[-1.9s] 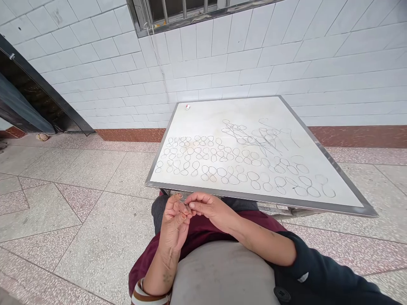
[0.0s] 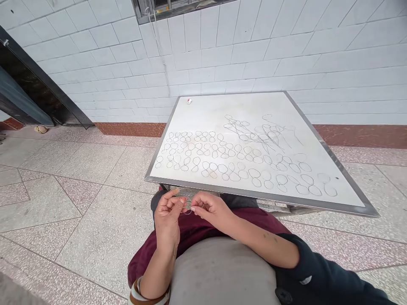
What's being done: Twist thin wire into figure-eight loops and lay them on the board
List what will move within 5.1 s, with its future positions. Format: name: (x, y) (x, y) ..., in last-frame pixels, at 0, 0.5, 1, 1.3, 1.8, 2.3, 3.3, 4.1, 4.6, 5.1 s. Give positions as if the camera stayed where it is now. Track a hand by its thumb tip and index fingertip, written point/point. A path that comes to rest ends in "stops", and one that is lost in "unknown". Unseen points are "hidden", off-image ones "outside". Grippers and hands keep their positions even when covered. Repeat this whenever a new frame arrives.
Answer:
thin metal wire: (188, 209) (188, 209) (190, 208) (187, 208) (189, 210) (190, 211) (190, 211) (194, 215) (195, 217) (199, 216)
left hand: (183, 198)/(178, 191) (185, 200)/(179, 191) (187, 202)/(181, 192) (184, 199)/(177, 191) (185, 201)/(178, 193) (184, 201)/(174, 190) (187, 202)/(181, 195) (196, 206)/(187, 192) (195, 206)/(183, 187) (198, 205)/(185, 188)
right hand: (192, 209)/(194, 209) (190, 205)/(191, 204) (191, 204)/(192, 203) (188, 206)/(189, 204) (192, 206)/(189, 207) (194, 204)/(191, 196) (194, 206)/(190, 209) (196, 197)/(196, 200) (201, 211)/(188, 202) (206, 204)/(191, 202)

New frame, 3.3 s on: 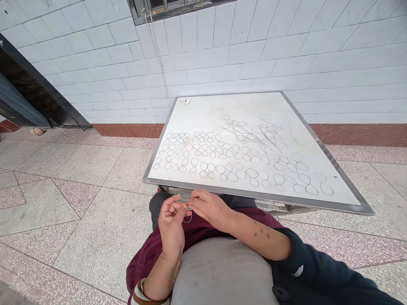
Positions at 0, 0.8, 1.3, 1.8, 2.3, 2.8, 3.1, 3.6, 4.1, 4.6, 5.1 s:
thin metal wire: (188, 213) (192, 217) (193, 219) (196, 218) (196, 216) (196, 217) (195, 215) (188, 212) (190, 213) (195, 219) (194, 217)
left hand: (185, 204)/(179, 197) (193, 208)/(185, 194) (193, 208)/(181, 189) (195, 207)/(183, 190) (197, 207)/(182, 189) (198, 209)/(188, 190) (197, 208)/(187, 191) (187, 205)/(177, 190) (189, 205)/(178, 190) (197, 209)/(184, 189) (195, 207)/(183, 190)
right hand: (192, 208)/(188, 211) (194, 198)/(194, 202) (199, 214)/(186, 204) (203, 206)/(189, 204) (197, 204)/(191, 199) (194, 200)/(193, 205) (194, 200)/(192, 205) (196, 199)/(193, 198) (194, 203)/(193, 201) (201, 213)/(189, 207) (200, 209)/(190, 206)

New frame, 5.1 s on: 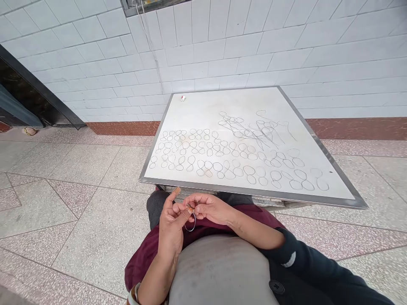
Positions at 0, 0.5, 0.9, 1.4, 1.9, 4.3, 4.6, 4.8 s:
thin metal wire: (191, 217) (190, 217) (184, 210) (188, 206) (188, 206) hidden hidden hidden
left hand: (191, 207)/(179, 190) (191, 206)/(179, 190) (182, 203)/(176, 191) (182, 202)/(178, 191) (186, 201)/(179, 190) unknown
right hand: (196, 209)/(186, 205) (194, 205)/(184, 203) (185, 208)/(185, 201) (188, 202)/(189, 199) (188, 202)/(187, 200) (319, 144)/(306, 143) (220, 210)/(215, 213) (213, 208)/(208, 211)

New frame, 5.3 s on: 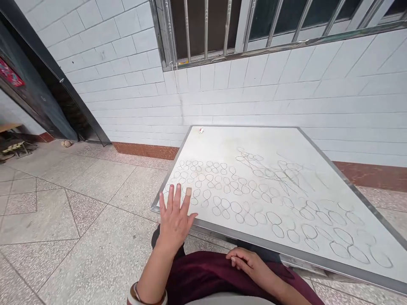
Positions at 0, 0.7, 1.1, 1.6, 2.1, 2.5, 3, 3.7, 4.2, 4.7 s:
thin metal wire: hidden (246, 158) (244, 158) (224, 157) (219, 214) (221, 228) (224, 229) (231, 251) (235, 269) (234, 270)
left hand: (194, 211)/(189, 191) (204, 181)/(205, 168) (203, 184)/(205, 174) (209, 169)/(204, 164) (215, 202)/(209, 191) (208, 215)/(202, 202) (215, 219)/(207, 203) (223, 248)/(213, 214) (225, 258)/(219, 222) (228, 264)/(226, 230)
right hand: (231, 254)/(227, 259) (255, 164)/(251, 166) (245, 163)/(247, 161) (227, 171)/(229, 177) (221, 225)/(223, 231) (235, 241)/(228, 235) (238, 240)/(235, 241) (244, 241)/(229, 223) (244, 256)/(228, 250) (241, 257)/(224, 261)

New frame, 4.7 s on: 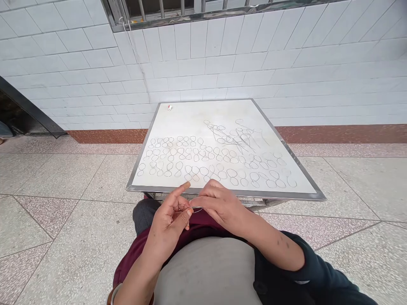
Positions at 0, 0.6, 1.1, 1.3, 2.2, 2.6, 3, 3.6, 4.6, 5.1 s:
thin metal wire: (196, 209) (194, 208) (192, 207) (191, 208) (191, 211) (189, 215) (191, 214) (191, 217) (193, 214) (192, 209)
left hand: (192, 207)/(190, 185) (193, 208)/(192, 186) (185, 203)/(180, 185) (185, 202)/(180, 185) (189, 205)/(182, 187) (188, 206)/(183, 188) (188, 207)/(186, 188) (190, 208)/(187, 188) (191, 209)/(192, 187) (182, 197)/(185, 178)
right hand: (201, 200)/(190, 207) (201, 200)/(192, 208) (196, 198)/(196, 201) (197, 196)/(195, 201) (195, 195)/(192, 198) (196, 199)/(193, 203) (195, 199)/(192, 206) (194, 201)/(190, 207) (192, 202)/(194, 209) (193, 197)/(195, 201)

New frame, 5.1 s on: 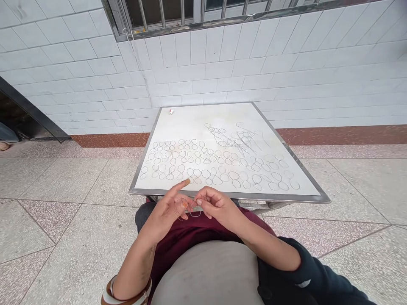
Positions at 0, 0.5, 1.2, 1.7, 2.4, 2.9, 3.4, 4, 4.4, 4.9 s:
thin metal wire: (195, 211) (194, 206) (196, 214) (196, 213) (196, 213) (199, 217) (201, 217) (197, 215) (198, 216) (199, 221)
left hand: (185, 199)/(188, 180) (188, 202)/(182, 189) (194, 209)/(185, 191) (192, 208)/(181, 190) (189, 208)/(182, 191) (194, 211)/(191, 195) (198, 213)/(197, 197) (192, 207)/(191, 197) (194, 208)/(192, 196) (197, 210)/(182, 188)
right hand: (196, 200)/(198, 204) (196, 201)/(196, 198) (196, 202)/(195, 203) (194, 201)/(190, 197) (196, 196)/(187, 197) (195, 199)/(189, 200) (197, 198)/(192, 201) (199, 201)/(195, 203) (197, 201)/(193, 204) (202, 203)/(186, 195)

